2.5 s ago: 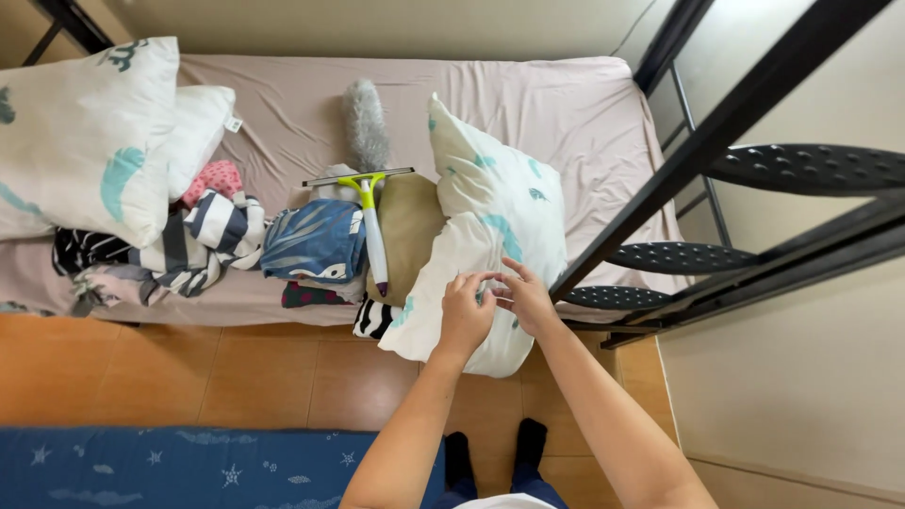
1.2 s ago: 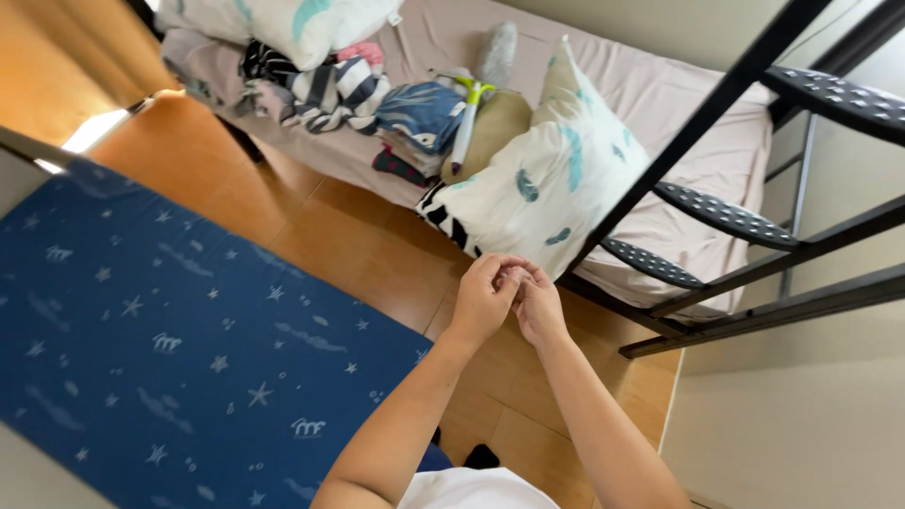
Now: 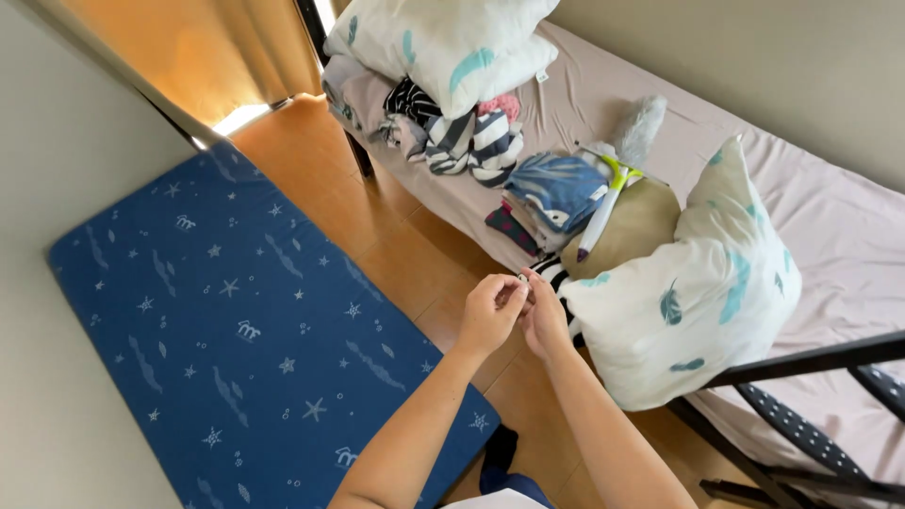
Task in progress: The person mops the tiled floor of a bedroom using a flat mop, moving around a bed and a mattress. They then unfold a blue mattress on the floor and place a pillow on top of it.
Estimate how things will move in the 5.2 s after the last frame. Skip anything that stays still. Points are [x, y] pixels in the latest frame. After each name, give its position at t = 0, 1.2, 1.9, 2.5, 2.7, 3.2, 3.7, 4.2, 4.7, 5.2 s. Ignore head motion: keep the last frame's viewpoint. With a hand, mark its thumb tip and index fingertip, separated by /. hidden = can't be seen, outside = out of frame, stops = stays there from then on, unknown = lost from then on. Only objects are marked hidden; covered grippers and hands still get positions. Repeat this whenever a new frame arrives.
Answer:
white pillow with teal feather print: [441, 42] [441, 42] [417, 18] [413, 31] [417, 42] [397, 38] [399, 21] [383, 16] [411, 16] [405, 112]
left hand: [522, 289]/[521, 288] [434, 82]/[436, 77] [370, 16]/[372, 11] outside outside outside outside outside outside outside
right hand: [535, 278]/[523, 269] [478, 86]/[469, 88] [417, 52]/[423, 64] [418, 46]/[419, 51] [426, 85]/[428, 91] outside outside/[368, 11] outside outside [292, 37]/[319, 54]

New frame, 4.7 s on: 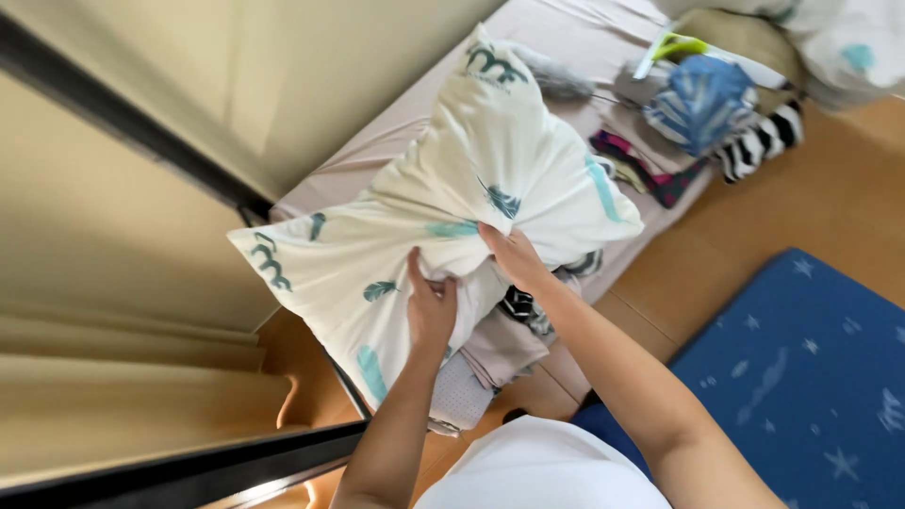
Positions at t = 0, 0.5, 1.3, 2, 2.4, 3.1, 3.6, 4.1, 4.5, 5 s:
white pillow with teal feather print: [445, 226] [860, 224] outside outside outside outside outside outside outside outside
left hand: [453, 285]/[412, 251] [641, 238]/[645, 232] outside outside outside outside outside outside outside outside
right hand: [484, 227]/[475, 232] [771, 255]/[750, 238] outside outside outside outside outside outside outside outside

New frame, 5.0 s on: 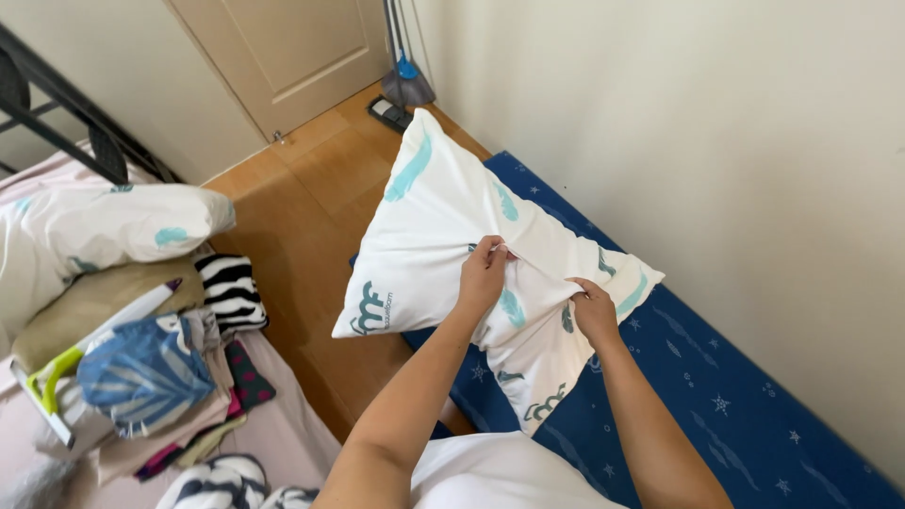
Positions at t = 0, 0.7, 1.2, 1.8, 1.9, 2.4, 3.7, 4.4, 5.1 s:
white pillow with teal feather print: [488, 269] [440, 157] [523, 238] [555, 271] [562, 267] [605, 293] [691, 337] [686, 403] outside
left hand: [502, 249]/[505, 245] [479, 181]/[483, 175] [484, 189]/[490, 183] [546, 252]/[557, 225] [560, 259]/[566, 229] [593, 261]/[593, 260] [687, 333]/[689, 332] [711, 403]/[713, 399] outside
right hand: [575, 293]/[567, 283] [493, 228]/[503, 227] [536, 238]/[543, 239] [584, 284]/[594, 286] [588, 296]/[592, 299] [614, 306]/[607, 327] [691, 386]/[679, 382] [677, 429]/[666, 418] outside

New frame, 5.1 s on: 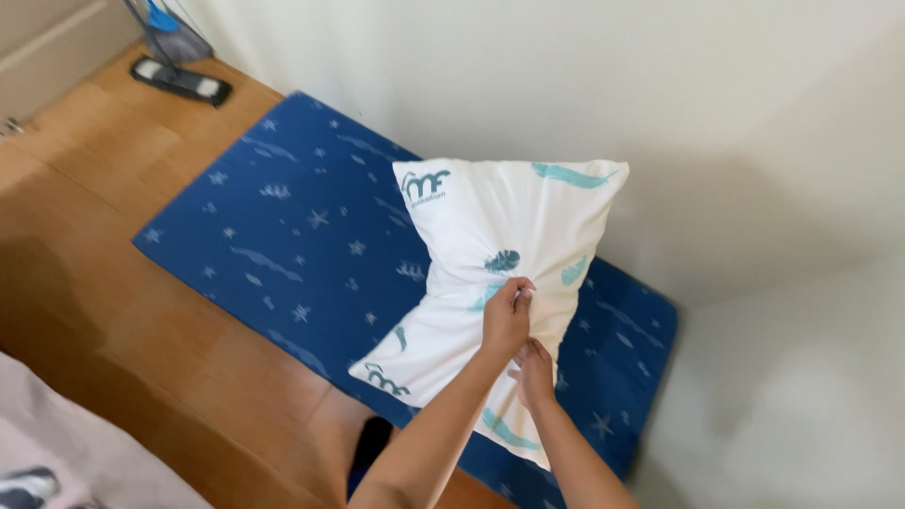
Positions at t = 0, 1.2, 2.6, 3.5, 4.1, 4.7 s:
white pillow with teal feather print: [495, 290] [688, 440] [638, 485] hidden hidden hidden
left hand: [527, 292]/[530, 289] [720, 427]/[721, 428] [412, 406]/[411, 387] outside outside outside
right hand: [527, 337]/[518, 333] [669, 470]/[663, 475] [426, 359]/[430, 331] [43, 418]/[46, 391] outside outside

